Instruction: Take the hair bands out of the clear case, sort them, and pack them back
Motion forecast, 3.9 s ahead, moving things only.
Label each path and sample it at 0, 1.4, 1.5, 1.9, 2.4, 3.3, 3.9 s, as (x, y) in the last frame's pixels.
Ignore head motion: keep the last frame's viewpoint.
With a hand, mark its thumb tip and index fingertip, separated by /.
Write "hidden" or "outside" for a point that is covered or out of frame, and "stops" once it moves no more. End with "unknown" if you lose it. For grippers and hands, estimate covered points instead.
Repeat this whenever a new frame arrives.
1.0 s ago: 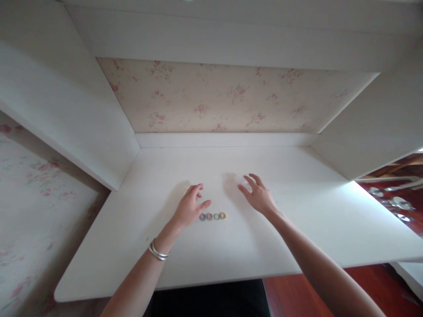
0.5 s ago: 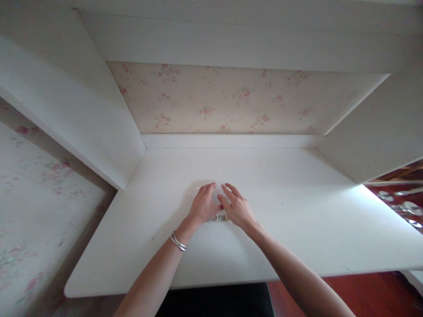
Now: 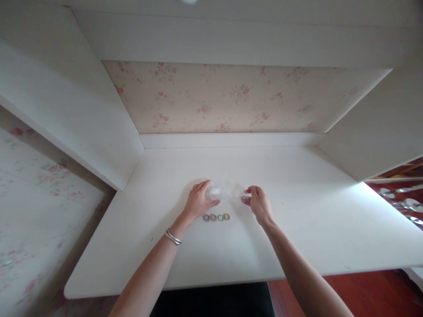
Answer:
clear plastic lid: (243, 195) (255, 194) stops
left hand: (218, 201)/(212, 181) (204, 220)/(209, 218) (206, 223)/(211, 220) (210, 222)/(214, 222) (213, 200)/(216, 198) (195, 206)/(198, 206) (197, 210)/(200, 210)
right hand: (252, 187)/(246, 188) (256, 203)/(253, 200) (251, 204)/(248, 201) (253, 204)/(250, 202) (254, 204)/(250, 203) (209, 224)/(206, 223) (209, 221)/(205, 220)

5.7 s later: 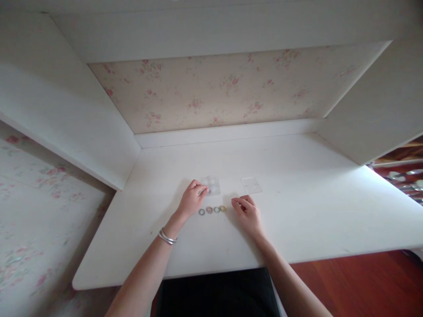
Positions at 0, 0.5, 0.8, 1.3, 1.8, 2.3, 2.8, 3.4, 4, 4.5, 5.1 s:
blue hair band: (202, 211) (202, 211) (202, 211) (202, 211) (202, 211) (202, 211) (202, 211) (202, 211) (203, 208) (205, 205) (210, 188)
left hand: (207, 189)/(209, 189) (192, 197)/(196, 197) (192, 201)/(197, 200) (192, 205)/(197, 205) (199, 215)/(201, 217) (199, 210)/(201, 213) (206, 190)/(207, 193) (192, 193)/(193, 194) (192, 198)/(194, 200) stops
right hand: (235, 201)/(231, 202) (210, 216)/(206, 212) (201, 214)/(201, 216) (204, 209)/(201, 209) (208, 189)/(207, 190) (225, 200)/(223, 199) (231, 204)/(229, 205) (217, 214)/(213, 213) (202, 215)/(201, 217) (204, 204)/(202, 206) (210, 187)/(209, 189)

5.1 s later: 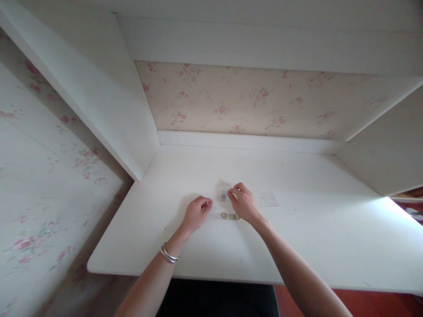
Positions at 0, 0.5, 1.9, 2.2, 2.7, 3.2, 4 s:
left hand: (212, 203)/(213, 204) (226, 218)/(228, 217) (233, 193)/(235, 191) (220, 197)/(221, 196) (212, 199)/(213, 197) (213, 202)/(215, 202) (227, 220)/(229, 216)
right hand: (230, 192)/(227, 194) (248, 206)/(244, 209) (252, 208)/(246, 208) (247, 211)/(242, 211) (229, 217)/(225, 217) (238, 202)/(233, 201) (251, 205)/(246, 205)

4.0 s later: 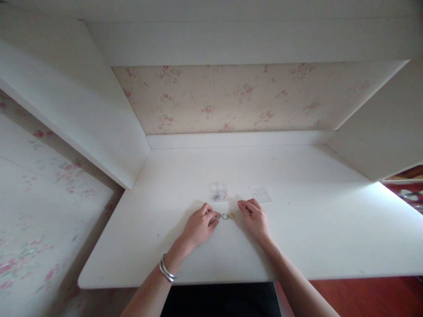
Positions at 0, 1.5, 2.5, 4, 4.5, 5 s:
left hand: (218, 221)/(220, 217) (206, 202)/(209, 202) (207, 206)/(210, 207) (218, 213)/(219, 215) (228, 194)/(229, 195) (210, 201)/(211, 200)
right hand: (242, 204)/(237, 204) (232, 211)/(228, 210) (218, 215)/(215, 216) (243, 208)/(238, 207) (245, 207)/(239, 208) (238, 213)/(233, 213)

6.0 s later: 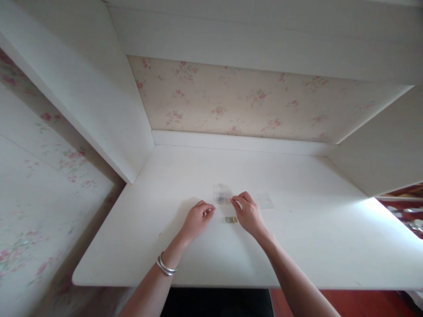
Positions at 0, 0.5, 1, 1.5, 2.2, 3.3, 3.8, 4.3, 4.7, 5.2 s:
left hand: (214, 210)/(217, 211) (214, 211)/(217, 212) (215, 212)/(218, 213) (231, 223)/(233, 222) (230, 208)/(229, 209) (212, 189)/(213, 188) (213, 188)/(213, 190) (220, 187)/(221, 189) (223, 207)/(225, 209) (230, 225)/(233, 224)
right hand: (234, 200)/(231, 201) (235, 204)/(231, 202) (235, 204)/(230, 198) (246, 218)/(240, 216) (237, 227)/(232, 224) (240, 225)/(235, 224) (245, 221)/(239, 220) (246, 220)/(240, 220) (245, 213)/(240, 213) (225, 187)/(222, 189)

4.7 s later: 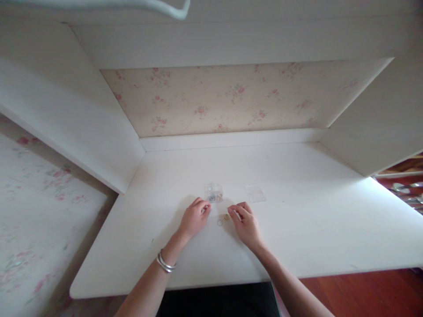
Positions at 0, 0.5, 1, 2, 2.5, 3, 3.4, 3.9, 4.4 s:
green hair band: (219, 223) (218, 223) (213, 209) (211, 185) hidden hidden hidden hidden hidden
left hand: (210, 207)/(213, 208) (219, 223)/(222, 222) (212, 212)/(216, 209) (209, 186)/(211, 185) (219, 215)/(222, 215) (224, 222)/(228, 221) (219, 215)/(222, 217) (213, 198)/(216, 198) (217, 187)/(218, 190)
right hand: (231, 210)/(228, 210) (213, 186)/(210, 189) (235, 201)/(233, 204) (231, 220)/(228, 216) (232, 217)/(226, 218) (226, 195)/(222, 193) (220, 186)/(217, 186) (229, 220)/(225, 217) (232, 224)/(227, 222)

